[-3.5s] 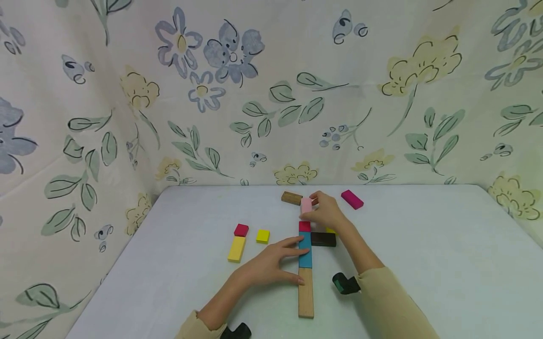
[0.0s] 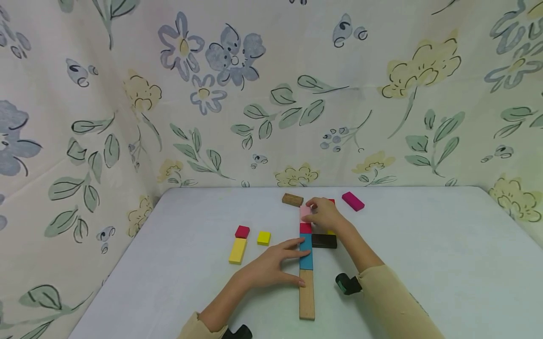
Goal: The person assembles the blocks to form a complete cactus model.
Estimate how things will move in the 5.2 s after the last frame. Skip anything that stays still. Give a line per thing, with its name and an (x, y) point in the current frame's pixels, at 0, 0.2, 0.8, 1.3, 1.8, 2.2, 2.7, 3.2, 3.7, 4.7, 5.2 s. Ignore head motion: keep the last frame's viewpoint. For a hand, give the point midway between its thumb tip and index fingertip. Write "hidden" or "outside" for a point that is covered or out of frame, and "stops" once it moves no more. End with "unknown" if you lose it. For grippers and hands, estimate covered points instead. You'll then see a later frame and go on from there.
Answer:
magenta rectangular block: (353, 201) (353, 201) (353, 201) (353, 201) (353, 201) (351, 201) (348, 201) (349, 200) (346, 196) (327, 193) (317, 191)
right hand: (304, 214) (304, 214) (314, 202) (339, 189) (352, 191) (351, 195) (348, 202) (349, 202) (347, 196) (327, 193) (315, 192)

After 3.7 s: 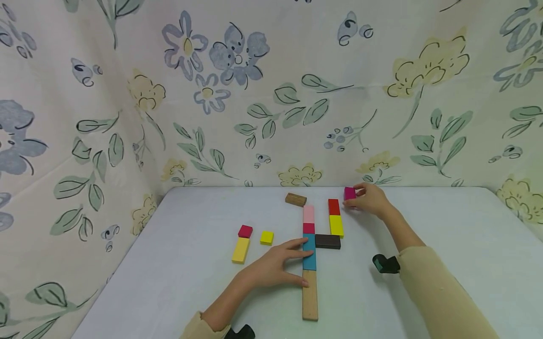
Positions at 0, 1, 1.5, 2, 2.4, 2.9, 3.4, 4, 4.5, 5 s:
magenta rectangular block: (350, 196) (331, 192) (320, 191) (313, 194) (311, 196) stops
right hand: (351, 196) (330, 193) (319, 192) (312, 194) stops

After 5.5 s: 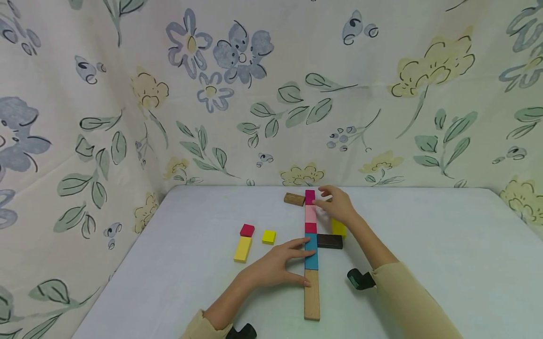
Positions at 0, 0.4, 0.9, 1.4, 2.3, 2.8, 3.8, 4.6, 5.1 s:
right hand: (317, 196) (323, 199) (330, 210) (333, 219) (331, 227) stops

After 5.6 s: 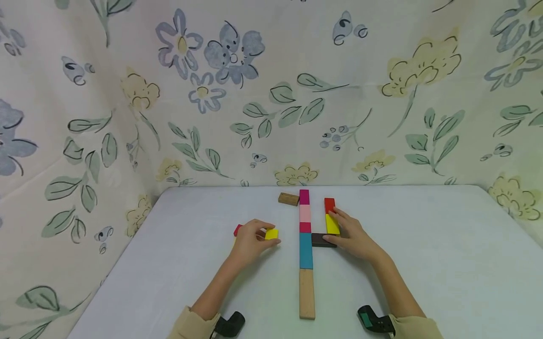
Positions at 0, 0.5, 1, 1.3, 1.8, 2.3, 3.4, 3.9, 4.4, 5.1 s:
small yellow square block: (271, 234) (280, 220) (289, 201) (294, 193) (300, 185) stops
left hand: (277, 236) (285, 220) (293, 201) (297, 191) (303, 183) (305, 182) (307, 182) (306, 183) (304, 182) (302, 179)

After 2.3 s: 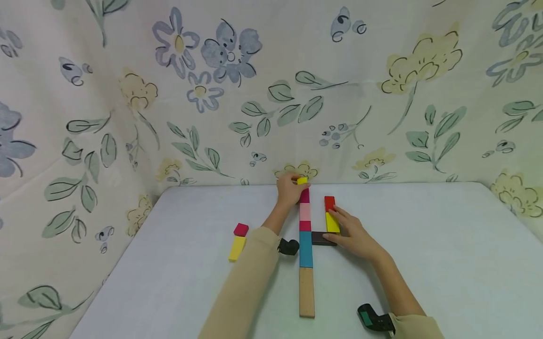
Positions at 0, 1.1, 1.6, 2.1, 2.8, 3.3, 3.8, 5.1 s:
left hand: (305, 180) (306, 180) (306, 181) (304, 180) (301, 178) (297, 180) (295, 189) (293, 199)

